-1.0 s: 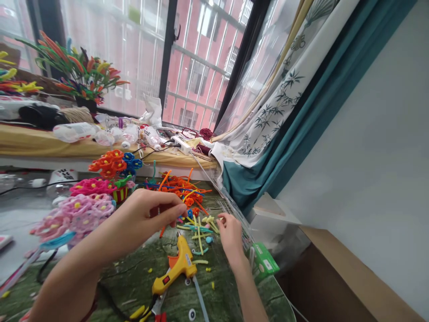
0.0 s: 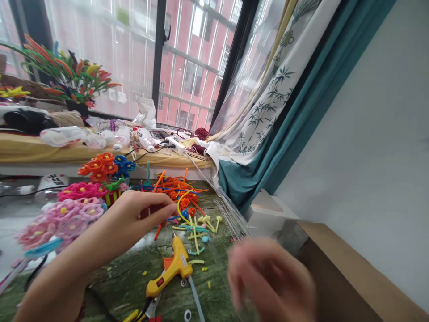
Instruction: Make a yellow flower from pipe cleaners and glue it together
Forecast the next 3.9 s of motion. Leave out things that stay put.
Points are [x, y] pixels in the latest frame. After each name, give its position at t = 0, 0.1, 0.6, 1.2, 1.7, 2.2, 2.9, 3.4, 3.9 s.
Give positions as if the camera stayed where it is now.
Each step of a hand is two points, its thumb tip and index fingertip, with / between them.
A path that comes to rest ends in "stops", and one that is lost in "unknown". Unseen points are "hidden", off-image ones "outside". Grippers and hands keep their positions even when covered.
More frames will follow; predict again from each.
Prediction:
bunch of yellow pipe cleaner buds: [210, 222] [210, 222] [205, 220] [211, 214] [217, 219] [215, 219] [205, 194] [187, 185] [188, 185]
left hand: [179, 209]/[165, 226] [179, 209]/[167, 226] [183, 210]/[170, 228] [180, 208]/[167, 225] [181, 212]/[166, 229] [178, 213]/[171, 224] [185, 199]/[183, 198] [181, 191]/[178, 195] [179, 191]/[179, 198]
right hand: [223, 236]/[213, 246] [218, 224]/[208, 225] [207, 223]/[210, 221] [212, 214]/[208, 213] [216, 226]/[220, 227] [217, 226]/[221, 224] [196, 200]/[195, 205] [169, 195]/[176, 206] [173, 193]/[180, 208]

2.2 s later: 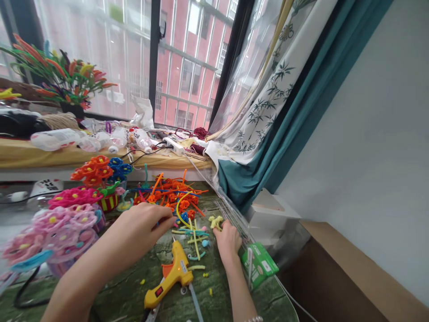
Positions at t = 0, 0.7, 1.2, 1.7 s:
bunch of yellow pipe cleaner buds: [216, 222] [204, 199] [184, 191] [185, 191]
left hand: [177, 219]/[169, 231] [183, 205]/[182, 203] [178, 198]/[175, 201] [176, 196]/[177, 203]
right hand: [218, 229]/[222, 227] [195, 204]/[194, 210] [166, 203]/[174, 213] [169, 200]/[178, 214]

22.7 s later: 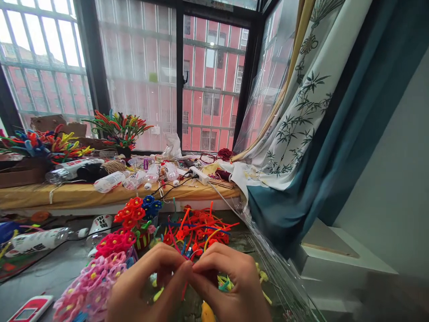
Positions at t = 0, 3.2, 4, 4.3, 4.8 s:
short yellow pipe cleaner piece: hidden [199, 263] [182, 314] stops
right hand: [178, 280]/[181, 283] [198, 255]/[208, 287] [228, 273]/[231, 269] [227, 261]/[230, 259] [210, 243]/[213, 255]

